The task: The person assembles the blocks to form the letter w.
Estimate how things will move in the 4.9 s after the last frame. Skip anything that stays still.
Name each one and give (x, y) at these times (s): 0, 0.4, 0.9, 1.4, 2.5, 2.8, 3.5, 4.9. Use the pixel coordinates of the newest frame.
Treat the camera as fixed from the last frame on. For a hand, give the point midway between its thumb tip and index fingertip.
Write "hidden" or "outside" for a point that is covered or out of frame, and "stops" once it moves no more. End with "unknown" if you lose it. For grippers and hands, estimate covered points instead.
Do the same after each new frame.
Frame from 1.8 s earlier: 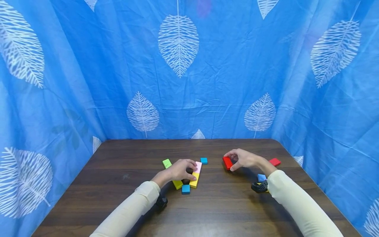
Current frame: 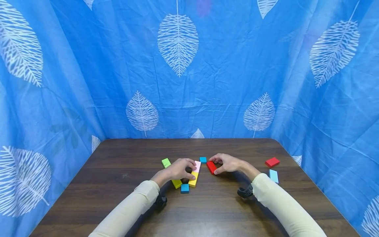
red rectangular block: (272, 162) (272, 162) (272, 162) (272, 162) (272, 162) (272, 162) (271, 161) (265, 157)
right hand: (213, 168) (213, 167) (213, 167) (218, 164) (246, 157) (256, 157) (272, 159) (267, 159)

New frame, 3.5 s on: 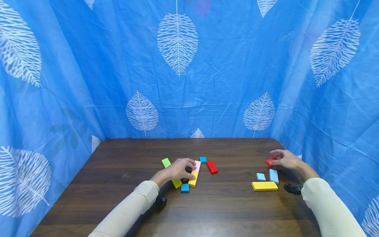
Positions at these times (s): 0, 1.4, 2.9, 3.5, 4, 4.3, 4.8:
red rectangular block: (271, 162) (265, 158) (233, 160) (223, 171) (221, 183) (221, 183) (219, 180)
right hand: (273, 159) (267, 160) (234, 161) (223, 173) (221, 184) (222, 182) (221, 180)

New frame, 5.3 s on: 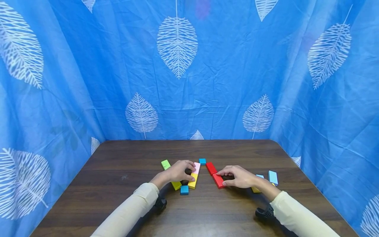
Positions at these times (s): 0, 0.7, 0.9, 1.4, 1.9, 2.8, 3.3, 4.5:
light blue square block: (261, 176) (261, 176) (261, 176) (261, 176) (261, 176) (261, 176) (260, 178) (233, 185)
left hand: (197, 177) (197, 177) (197, 177) (197, 177) (211, 171) (218, 177) stops
right hand: (220, 180) (220, 180) (220, 179) (221, 178) (236, 172) (260, 177) (262, 181) (234, 187)

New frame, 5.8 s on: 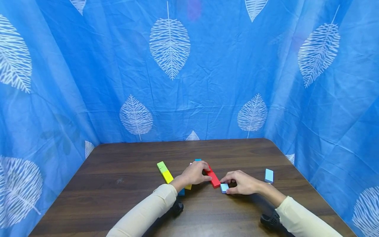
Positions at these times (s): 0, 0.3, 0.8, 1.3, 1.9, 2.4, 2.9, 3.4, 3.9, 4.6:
long yellow block: (260, 188) (260, 188) (260, 188) (260, 188) (257, 187) (249, 185) (236, 181) (236, 177) (234, 176) (232, 176)
right hand: (224, 189) (224, 189) (227, 187) (242, 185) (253, 191) (244, 189) (233, 185) (235, 172) (237, 175) (233, 174)

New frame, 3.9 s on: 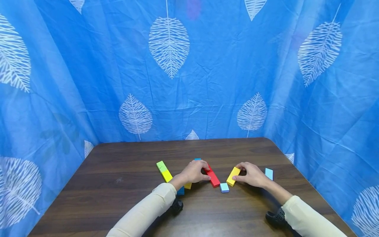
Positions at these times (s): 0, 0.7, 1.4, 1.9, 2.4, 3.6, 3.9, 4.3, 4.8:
light blue rectangular block: (269, 174) (269, 174) (269, 174) (269, 174) (269, 174) (253, 167) (246, 163) (241, 162) (236, 161)
right hand: (236, 174) (233, 174) (237, 170) (250, 166) (263, 172) (252, 168) (245, 163) (240, 162) (235, 160)

